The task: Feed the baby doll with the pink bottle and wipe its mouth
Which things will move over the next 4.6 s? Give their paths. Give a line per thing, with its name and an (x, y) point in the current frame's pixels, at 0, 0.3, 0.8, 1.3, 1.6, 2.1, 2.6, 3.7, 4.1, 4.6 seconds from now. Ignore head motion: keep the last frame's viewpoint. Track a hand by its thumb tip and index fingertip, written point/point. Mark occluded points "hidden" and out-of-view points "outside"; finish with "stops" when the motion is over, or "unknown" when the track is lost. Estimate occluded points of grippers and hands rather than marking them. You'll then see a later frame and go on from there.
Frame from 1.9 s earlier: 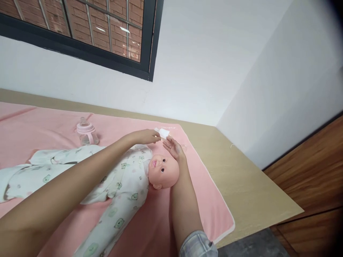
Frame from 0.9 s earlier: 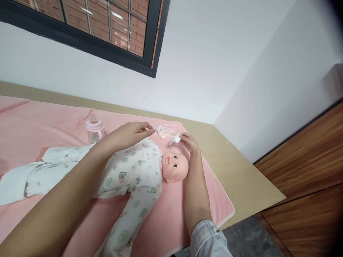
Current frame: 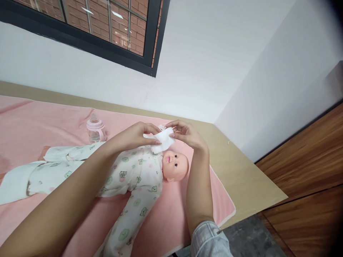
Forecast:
white folded tissue: (162, 140) (162, 139) (158, 141) (163, 159) (164, 162) (164, 164) (163, 161) (166, 153) (168, 151) (171, 150)
left hand: (161, 143)/(160, 143) (165, 139)/(163, 138) (163, 137)/(159, 141) (166, 157)/(160, 158) (165, 160)/(160, 160) (162, 161)/(159, 159) (161, 160)/(160, 161) (162, 153)/(165, 155) (163, 152)/(168, 154) (166, 152)/(172, 154)
right hand: (170, 135)/(166, 128) (164, 133)/(162, 120) (171, 136)/(170, 121) (176, 144)/(175, 138) stops

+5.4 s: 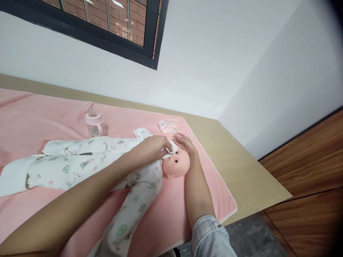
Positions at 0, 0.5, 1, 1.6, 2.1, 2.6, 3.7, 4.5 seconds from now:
white folded tissue: (171, 150) (167, 151) (167, 154) (164, 150) (165, 150) (168, 147) (172, 149) (156, 134)
left hand: (167, 151)/(171, 156) (161, 152)/(165, 153) (163, 155)/(163, 157) (160, 152)/(155, 152) (161, 150)/(157, 154) (165, 150)/(167, 151) (167, 150)/(172, 154) (157, 136)/(161, 137)
right hand: (177, 137)/(178, 133) (177, 137)/(178, 133) (177, 137)/(178, 133) (177, 138)/(178, 134) (177, 138)/(178, 134) (178, 138)/(178, 134) (177, 137)/(178, 133) (182, 129)/(177, 130)

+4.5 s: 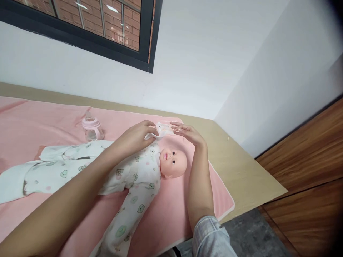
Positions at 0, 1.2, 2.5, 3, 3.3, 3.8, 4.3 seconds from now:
pink baby bottle: (92, 128) (92, 128) (92, 128) (91, 126) (99, 121) (118, 112) (152, 127)
white folded tissue: (153, 136) (176, 129) (166, 127) (166, 127) (166, 127) (166, 127) hidden
clear bottle cap: hidden hidden (186, 134) (186, 140) (186, 139) (188, 123) (167, 116)
left hand: (154, 138)/(158, 139) (112, 109)/(112, 107) (85, 130)/(77, 114) (95, 130)/(90, 120) unknown
right hand: (178, 131)/(174, 132) (179, 131)/(176, 127) (186, 135)/(186, 131) (184, 142)/(190, 136) (184, 141)/(191, 136) (184, 123)/(191, 119) (161, 123)/(168, 104)

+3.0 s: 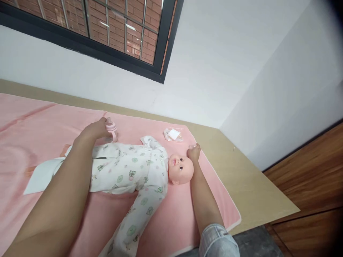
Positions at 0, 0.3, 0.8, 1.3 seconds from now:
pink baby bottle: (110, 129) (119, 126) (138, 119) (167, 134)
clear bottle cap: (192, 147) (192, 146) (196, 131) (179, 125)
right hand: (191, 150)/(197, 144) (191, 148)/(197, 143) (192, 131)/(199, 128) (175, 131)/(181, 114)

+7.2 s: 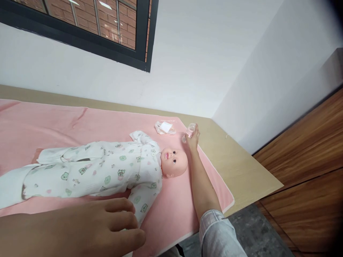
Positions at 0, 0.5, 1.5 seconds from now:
pink baby bottle: (188, 135) (187, 131) (152, 125)
clear bottle cap: (192, 128) (193, 124) (160, 113)
right hand: (186, 134)/(196, 125) (187, 129)/(199, 120) (149, 129)/(168, 103)

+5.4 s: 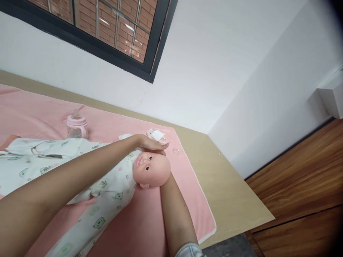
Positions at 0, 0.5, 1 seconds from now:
baby doll in white printed pajamas: (105, 183) (104, 183) (93, 185)
left hand: (171, 151)/(164, 163) (168, 147)/(166, 161) (167, 142)/(166, 146)

